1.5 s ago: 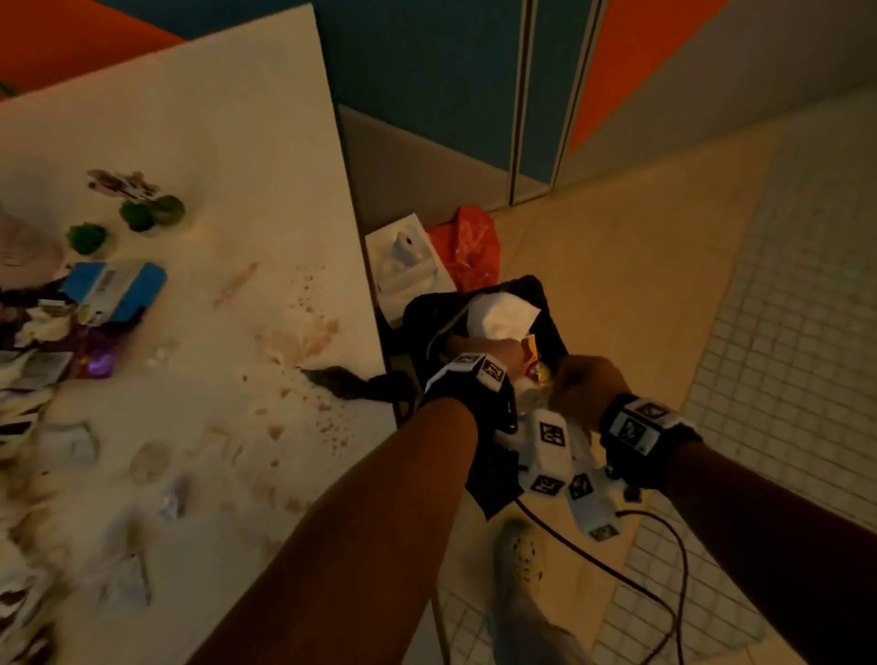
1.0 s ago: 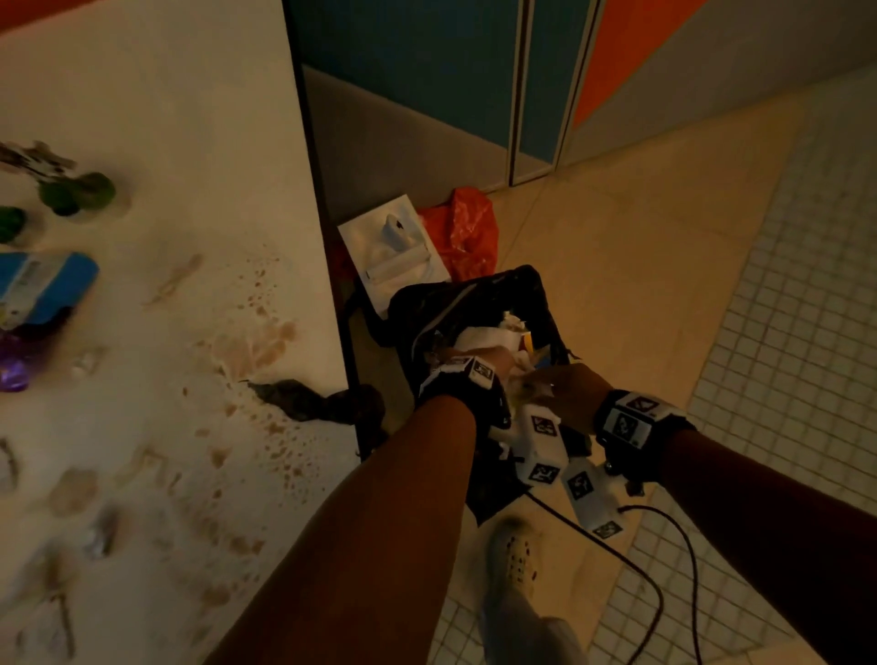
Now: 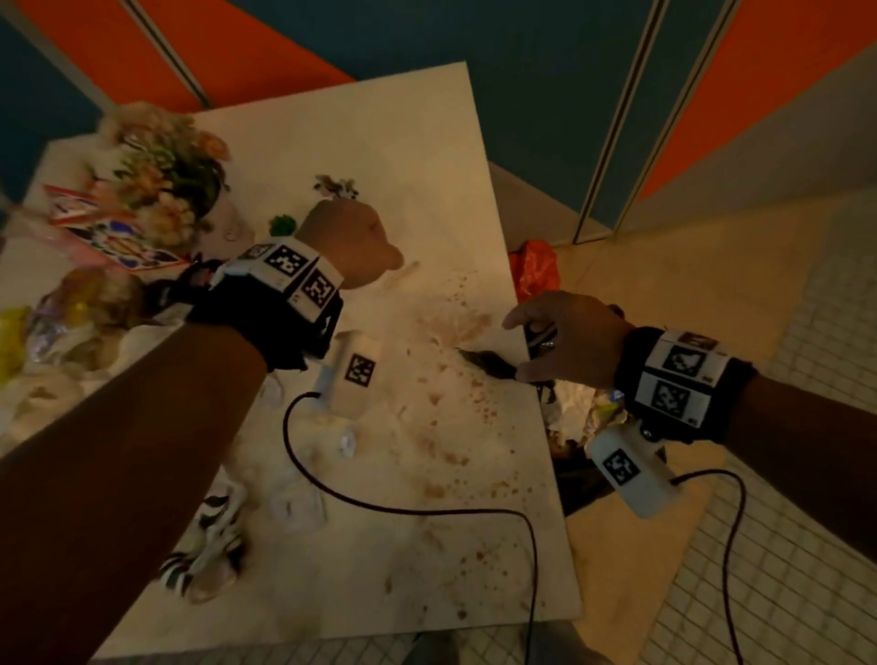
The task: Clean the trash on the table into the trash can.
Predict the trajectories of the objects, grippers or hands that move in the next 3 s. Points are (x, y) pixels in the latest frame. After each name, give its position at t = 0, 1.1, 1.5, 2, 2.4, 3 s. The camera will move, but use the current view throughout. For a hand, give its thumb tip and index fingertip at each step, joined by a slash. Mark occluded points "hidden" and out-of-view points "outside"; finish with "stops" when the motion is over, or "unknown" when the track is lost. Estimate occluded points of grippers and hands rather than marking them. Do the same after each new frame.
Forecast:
blue and white packet: hidden (301, 270) (279, 266) (373, 246) (508, 415) (502, 371)
purple Tattoos snack bag: (256, 305) (256, 305) (226, 293) (206, 284) (181, 236) (168, 251)
left hand: (407, 251)/(384, 253) (258, 344)/(244, 296) (221, 320)/(237, 302) (164, 299)/(163, 298) (144, 256)/(131, 252) (144, 260)/(130, 227)
right hand: (515, 372)/(505, 325) (321, 283)/(300, 268) (264, 313)/(259, 276) (345, 253)/(355, 252) (489, 422)/(497, 388) (481, 381)/(492, 362)

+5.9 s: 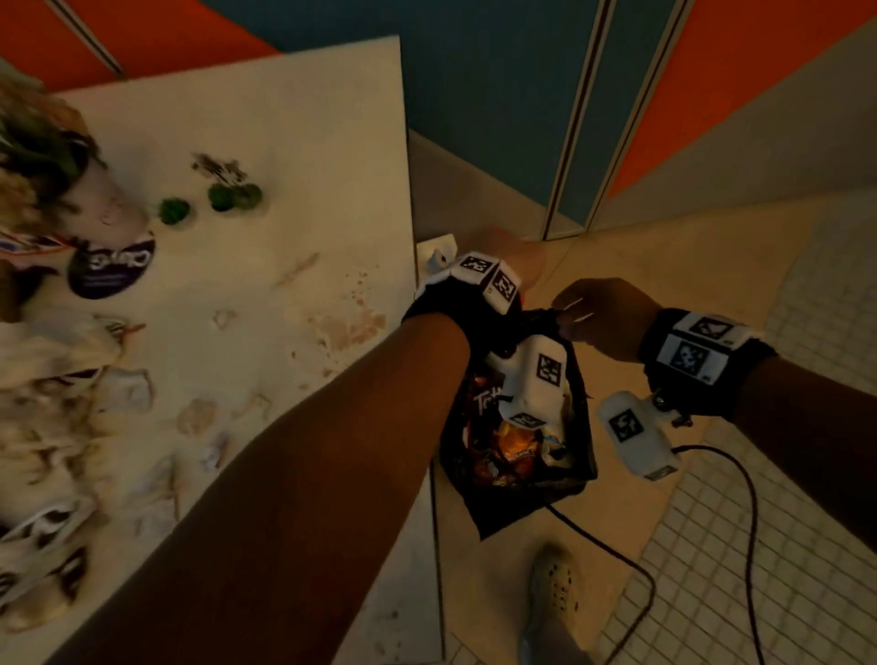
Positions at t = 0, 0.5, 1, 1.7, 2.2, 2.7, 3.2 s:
small crumpled tissue wad: hidden hidden (8, 434) outside outside outside outside
zebra-striped paper with tissue: (75, 346) (75, 346) (75, 346) (6, 357) (29, 345) outside (94, 255)
left hand: (526, 271)/(527, 273) (213, 222)/(212, 225) outside (17, 459)/(40, 414) outside outside outside
right hand: (568, 330)/(555, 317) (309, 321)/(305, 294) (60, 403)/(85, 333) (38, 386)/(22, 363) (47, 401)/(51, 353) (26, 281)/outside (137, 237)/(93, 233)

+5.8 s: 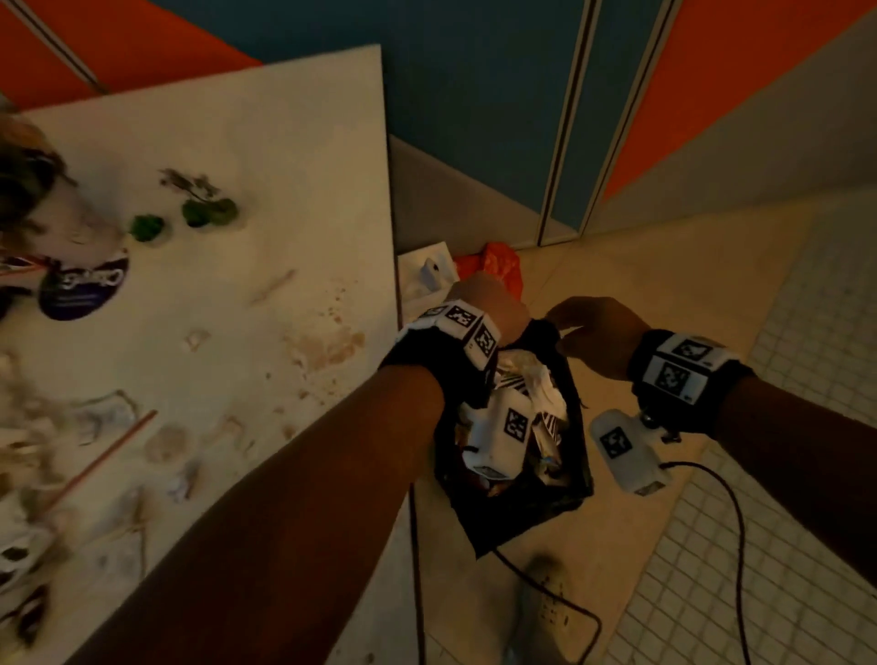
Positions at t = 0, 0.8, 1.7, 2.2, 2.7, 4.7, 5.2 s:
crumpled zebra-striped wrapper: (22, 576) (22, 576) (23, 596) (33, 552) (55, 450) hidden (514, 409)
left hand: (515, 311)/(503, 314) outside outside outside outside unknown
right hand: (561, 343)/(550, 318) (66, 400)/(83, 346) outside outside (3, 412)/outside unknown

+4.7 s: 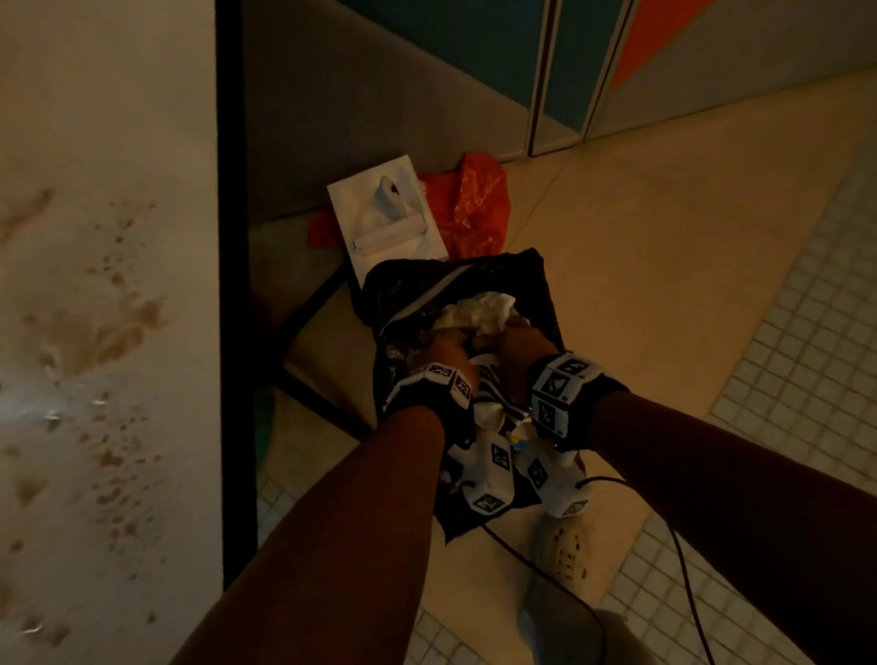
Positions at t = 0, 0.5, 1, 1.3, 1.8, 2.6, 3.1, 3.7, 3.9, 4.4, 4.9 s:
crumpled zebra-striped wrapper: hidden (487, 372) (516, 374) stops

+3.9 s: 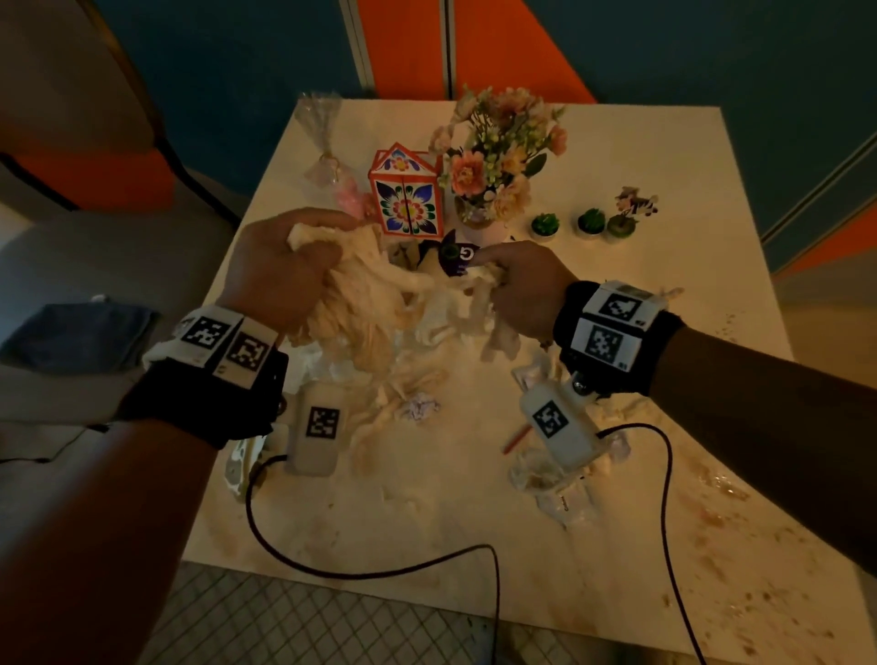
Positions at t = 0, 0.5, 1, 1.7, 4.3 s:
large bunch of shredded tissues: (354, 288) (462, 200) outside (833, 421) outside
small bunch of shredded tissues: (473, 299) (679, 259) outside (874, 444) outside
left hand: (331, 241)/(356, 214) (403, 134)/(410, 118) outside (828, 381)/(845, 385) outside
right hand: (499, 288)/(461, 264) (694, 236)/(691, 240) outside outside outside

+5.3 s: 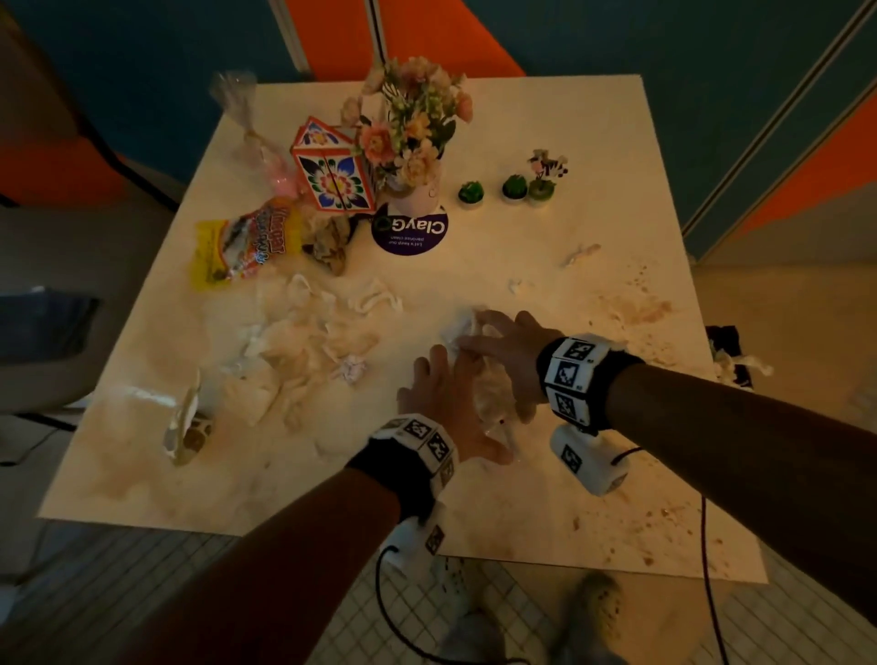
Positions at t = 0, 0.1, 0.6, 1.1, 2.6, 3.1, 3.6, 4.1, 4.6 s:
red straw with paper scraps: (486, 398) (487, 395) (490, 389) (490, 383) (582, 257) (845, 351) hidden hidden hidden
crumpled white paper scraps: (477, 336) (481, 340) (514, 355) (546, 352) (672, 337) (863, 409) hidden hidden hidden
left hand: (515, 461)/(477, 357) (509, 457)/(475, 367) (484, 414)/(476, 395) (474, 405)/(466, 385) (582, 278)/(553, 280) (844, 340)/(826, 365) (703, 438)/(676, 425) (815, 357)/(771, 357) (561, 263)/(544, 257)
right hand: (521, 416)/(460, 341) (517, 409)/(466, 346) (516, 352)/(516, 348) (553, 368)/(546, 358) (658, 345)/(656, 362) (858, 422)/outside (749, 446)/(728, 438) (790, 405)/(761, 393) (671, 311)/(658, 294)

